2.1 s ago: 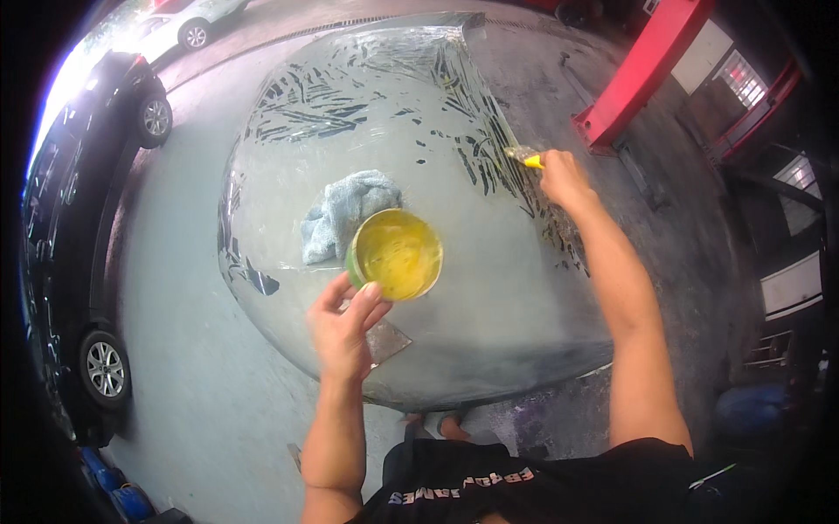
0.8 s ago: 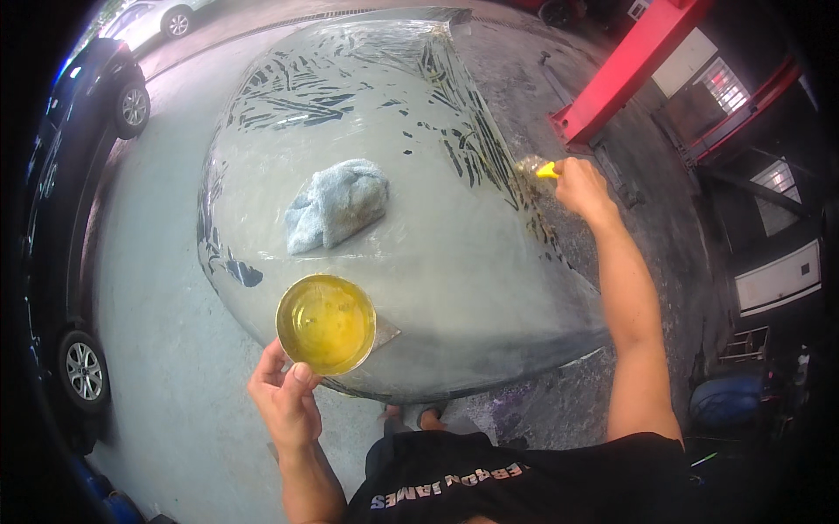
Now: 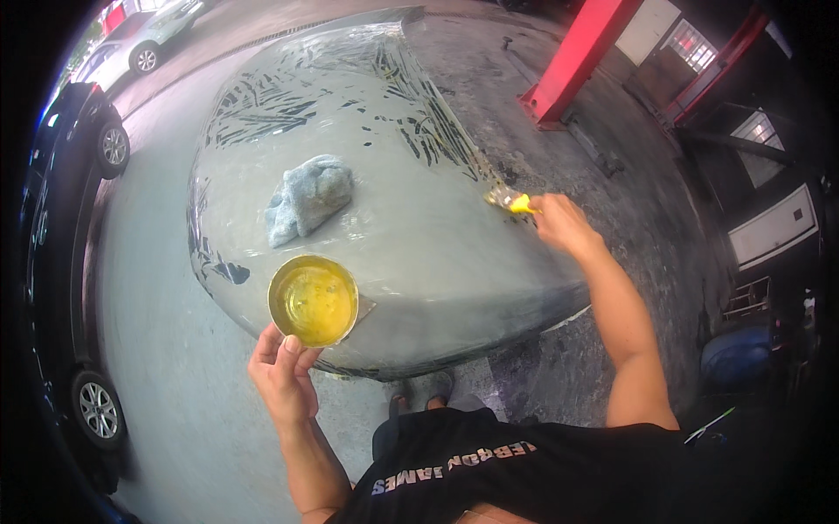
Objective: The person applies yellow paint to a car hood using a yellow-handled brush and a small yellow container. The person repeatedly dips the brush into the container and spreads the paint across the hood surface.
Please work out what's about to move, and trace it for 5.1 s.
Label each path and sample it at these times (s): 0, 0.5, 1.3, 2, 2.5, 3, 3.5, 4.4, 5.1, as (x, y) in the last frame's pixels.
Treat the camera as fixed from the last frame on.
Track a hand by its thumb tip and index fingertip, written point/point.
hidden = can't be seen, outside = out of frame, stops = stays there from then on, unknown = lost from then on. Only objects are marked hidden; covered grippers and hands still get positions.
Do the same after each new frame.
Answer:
small green can with yellow interior: (313, 301) (340, 305) (337, 311) (379, 299) (405, 285) (497, 254) (463, 215) (332, 303) (329, 341)
yellow-handled paintbrush: (518, 203) (541, 217) (579, 227) (572, 234) (551, 225) (542, 270) (560, 219) (539, 212) (557, 189)
left hand: (287, 334)/(289, 317) (309, 339)/(311, 321) (314, 350)/(310, 325) (353, 335)/(349, 312) (377, 311)/(367, 298) (495, 271)/(470, 256) (460, 218)/(438, 221) (315, 343)/(311, 327) (321, 389)/(308, 370)
right hand: (542, 215)/(534, 207) (560, 232)/(555, 224) (601, 237)/(595, 226) (594, 248)/(585, 236) (572, 240)/(567, 226) (565, 278)/(564, 266) (575, 231)/(574, 224) (555, 214)/(544, 206) (577, 192)/(566, 187)

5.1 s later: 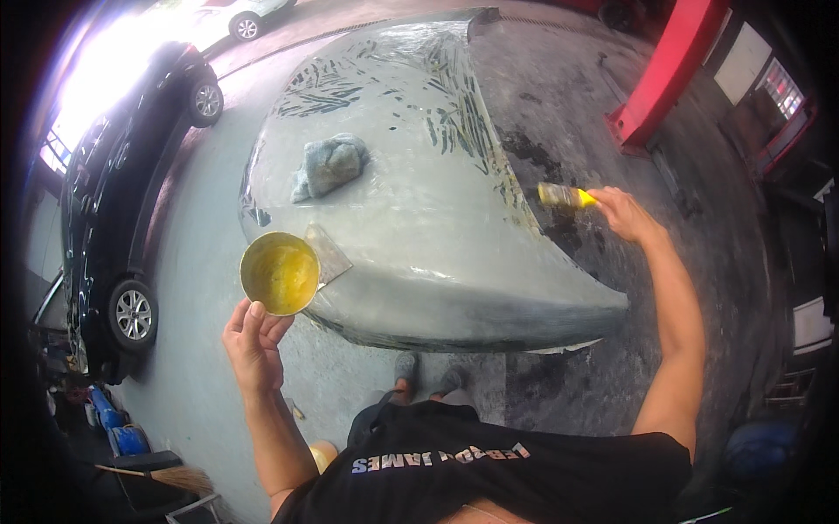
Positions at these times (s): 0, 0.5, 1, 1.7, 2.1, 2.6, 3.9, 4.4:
small green can with yellow interior: (281, 274) (286, 277) (285, 282) (293, 269) (292, 265) (295, 263) (306, 265) (307, 271)
yellow-handled paintbrush: (579, 198) (568, 228) (581, 206) (578, 225) (598, 253) (608, 267) (591, 257) (599, 250)
left hand: (255, 303)/(261, 292) (259, 303)/(267, 297) (260, 310)/(267, 296) (264, 297)/(274, 284) (262, 292)/(274, 277) (263, 291)/(274, 276) (275, 289)/(286, 277) (276, 300)/(286, 284)
right hand: (601, 205)/(591, 198) (574, 225)/(589, 234) (592, 205)/(603, 210) (594, 226)/(596, 226) (609, 256)/(617, 266) (620, 265)/(632, 273) (615, 269)/(602, 255) (619, 243)/(605, 238)

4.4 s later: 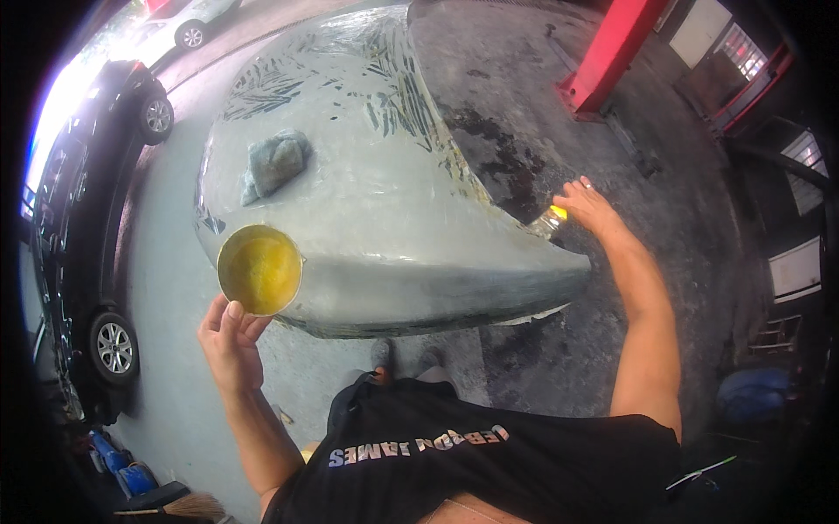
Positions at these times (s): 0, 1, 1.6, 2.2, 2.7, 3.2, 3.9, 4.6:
small green can with yellow interior: (260, 270) (267, 277) (269, 272) (269, 266) (265, 270) (251, 278) (220, 311) (190, 331)
yellow-handled paintbrush: (556, 215) (547, 215) (556, 183) (570, 217) (569, 227) (573, 233) (507, 182) (419, 185)
left hand: (233, 303)/(241, 286) (240, 307)/(246, 293) (241, 302)/(249, 284) (239, 297)/(249, 276) (234, 299)/(243, 280) (223, 307)/(234, 291) (199, 341)/(213, 329) (181, 358)/(191, 345)
right hand: (575, 205)/(560, 202) (553, 195)/(557, 198) (570, 180)/(570, 182) (586, 218)/(585, 210) (584, 231)/(588, 226) (587, 239)/(591, 230) (528, 197)/(525, 180) (437, 214)/(426, 193)

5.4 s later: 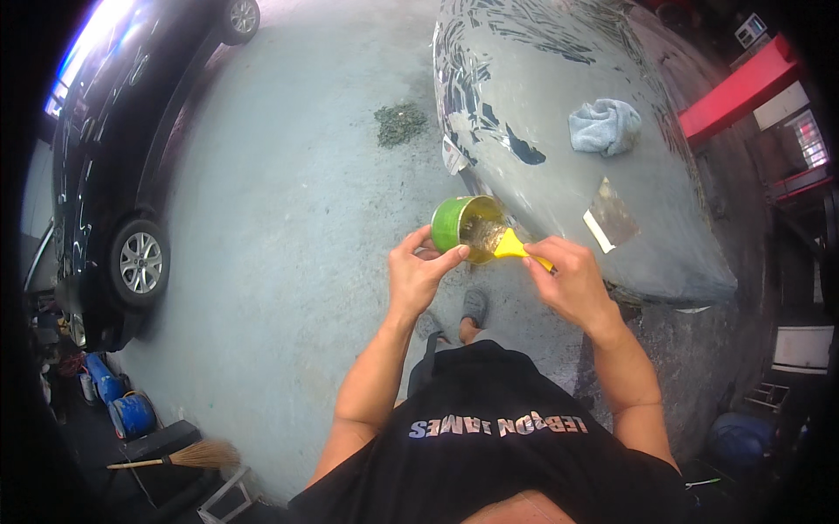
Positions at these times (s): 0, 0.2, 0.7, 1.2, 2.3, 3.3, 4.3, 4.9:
small green can with yellow interior: (468, 228) (483, 195) (414, 112) (385, 99) (441, 94) (454, 64) (430, 54) (432, 53)
yellow-handled paintbrush: (506, 244) (522, 218) (536, 179) (528, 174) (430, 93) (520, 185) (531, 189) (522, 184)
left hand: (466, 249)/(449, 228) (464, 208)/(455, 197) (390, 118)/(392, 124) (363, 100)/(369, 105) (421, 91)/(435, 94) (434, 49)/(440, 59) (407, 43)/(413, 53) (408, 40)/(416, 51)
right hand: (531, 264)/(528, 252) (545, 243)/(546, 228) (544, 208)/(544, 200) (518, 197)/(524, 194) (418, 105)/(427, 107) (498, 197)/(506, 198) (502, 199)/(510, 199) (506, 197)/(509, 201)

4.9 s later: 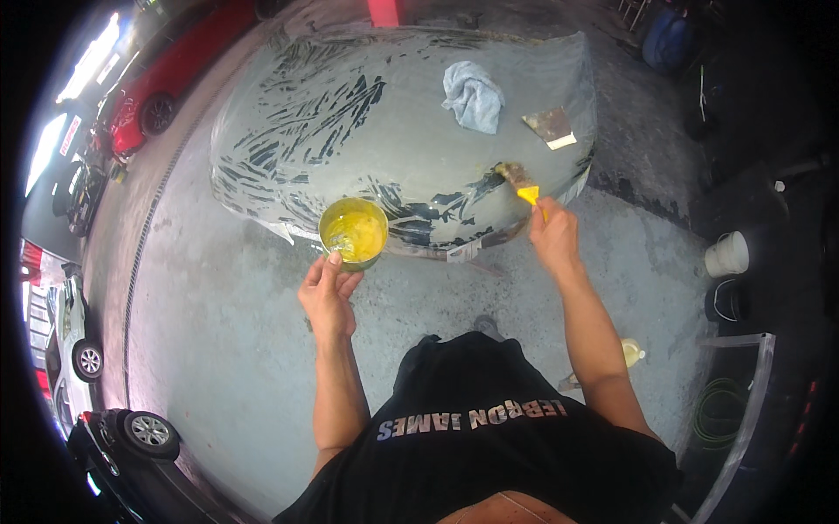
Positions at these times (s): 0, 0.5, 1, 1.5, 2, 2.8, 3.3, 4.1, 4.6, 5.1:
small green can with yellow interior: (354, 233) (354, 235) (359, 235) (362, 236) (364, 233) (407, 250) (346, 241) (301, 264) (318, 255) (332, 249)
yellow-handled paintbrush: (527, 191) (510, 183) (494, 214) (513, 211) (498, 217) (450, 257) (440, 209) (442, 235) (468, 226) (481, 213)
left hand: (333, 255)/(336, 252) (331, 256)/(334, 254) (337, 255)/(339, 252) (337, 255)/(344, 254) (339, 253)/(343, 249) (408, 271)/(390, 255) (335, 259)/(336, 257) (290, 285)/(296, 282) (302, 276)/(310, 273) (316, 269)/(321, 264)
right hand: (537, 208)/(539, 207) (520, 206)/(523, 204) (508, 229)/(511, 225) (525, 225)/(529, 223) (511, 233)/(513, 228) (470, 271)/(467, 259) (459, 225)/(460, 215) (455, 247)/(455, 238) (479, 242)/(482, 233) (494, 239)/(496, 233)

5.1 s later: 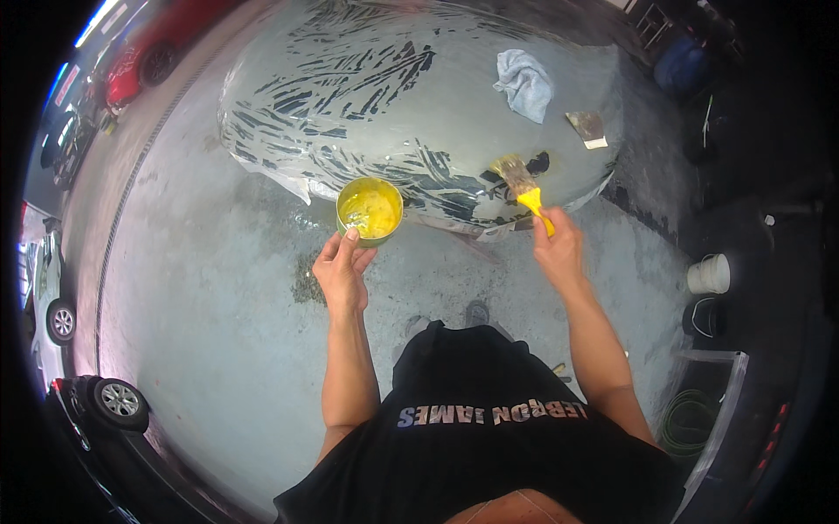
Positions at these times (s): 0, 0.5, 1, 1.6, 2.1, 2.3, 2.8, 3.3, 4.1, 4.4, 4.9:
small green can with yellow interior: (370, 212) (400, 217) (438, 229) (371, 219) (353, 222) (344, 226) (348, 225) (355, 221) (361, 213) (360, 210) (352, 211)
yellow-handled paintbrush: (528, 196) (529, 208) (479, 239) (494, 197) (479, 208) (507, 224) (536, 199) (519, 227) (507, 233) (505, 249) (520, 250)
left hand: (352, 231)/(351, 228) (382, 236)/(376, 227) (439, 250)/(411, 230) (360, 234)/(356, 236) (336, 242)/(337, 243) (331, 245)/(331, 245) (334, 244)/(334, 243) (341, 241)/(339, 239) (343, 231)/(341, 229) (339, 228)/(336, 227) (331, 226)/(330, 225)
right hand: (538, 223)/(540, 218) (543, 239)/(544, 228) (498, 254)/(495, 246) (514, 219)/(516, 211) (502, 229)/(503, 220) (518, 244)/(517, 234) (551, 226)/(550, 208) (527, 255)/(523, 236) (518, 262)/(518, 244) (510, 275)/(514, 258) (510, 280)/(516, 265)

